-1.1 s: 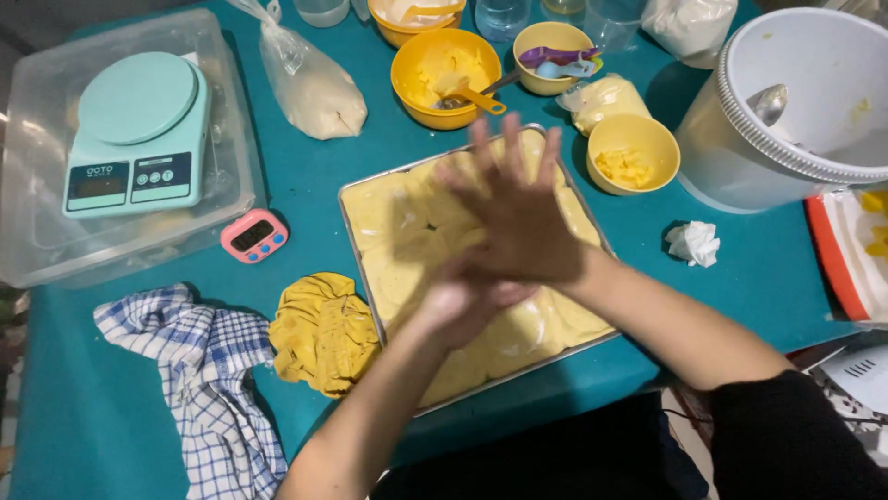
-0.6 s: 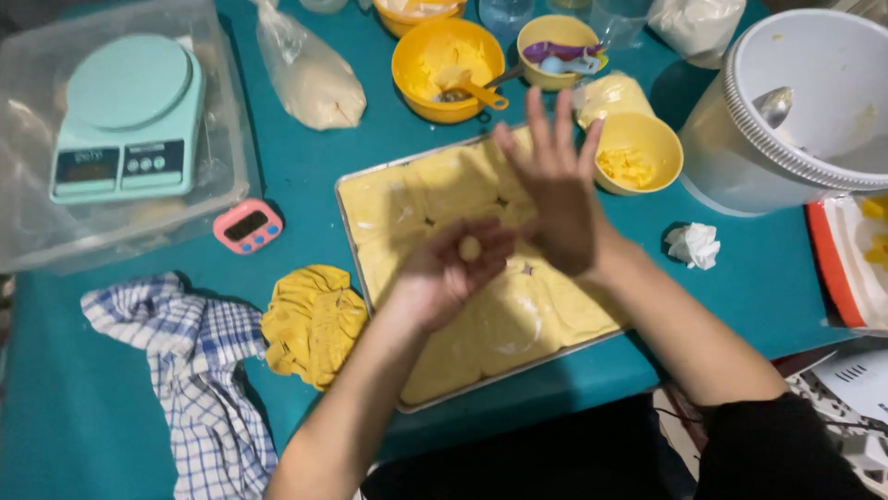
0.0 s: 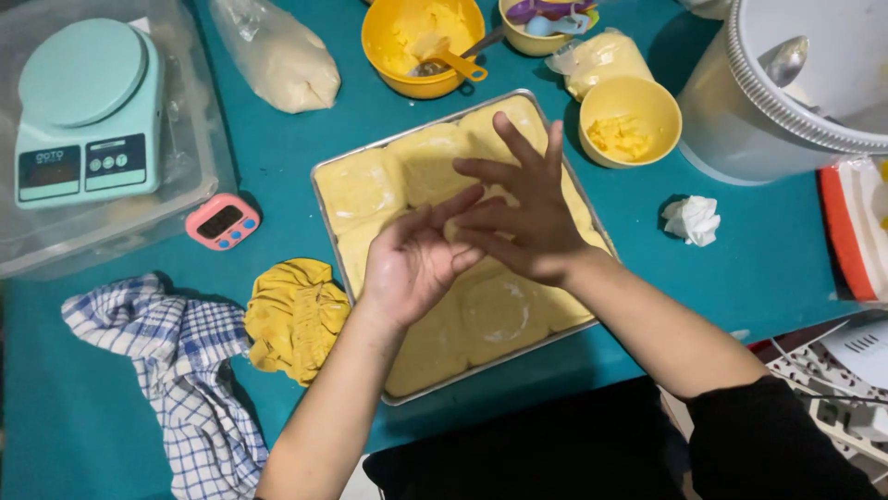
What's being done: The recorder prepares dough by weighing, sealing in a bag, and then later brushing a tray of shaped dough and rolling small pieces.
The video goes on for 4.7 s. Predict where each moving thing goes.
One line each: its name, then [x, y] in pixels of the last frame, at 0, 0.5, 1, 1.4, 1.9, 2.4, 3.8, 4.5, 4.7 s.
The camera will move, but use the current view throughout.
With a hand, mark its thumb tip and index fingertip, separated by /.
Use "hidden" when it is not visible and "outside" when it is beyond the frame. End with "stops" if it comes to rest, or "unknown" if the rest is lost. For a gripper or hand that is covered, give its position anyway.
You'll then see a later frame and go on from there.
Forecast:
small ball of pale dough: [452, 231] [469, 233] [472, 225] [467, 220] [466, 226] [464, 233] [471, 225] [468, 242] [469, 242]
left hand: [422, 203]/[477, 191] [448, 229]/[465, 208] [452, 226]/[466, 208] [445, 225]/[452, 208] [447, 222]/[457, 208] [453, 222]/[472, 222] [457, 239]/[458, 212] [445, 230]/[462, 218] [450, 232]/[467, 224]
right hand: [463, 244]/[465, 232] [484, 241]/[474, 214] [486, 231]/[483, 210] [479, 232]/[471, 204] [479, 236]/[469, 201] [481, 249]/[471, 230] [485, 239]/[479, 205] [486, 263]/[466, 228] [482, 257]/[475, 229]

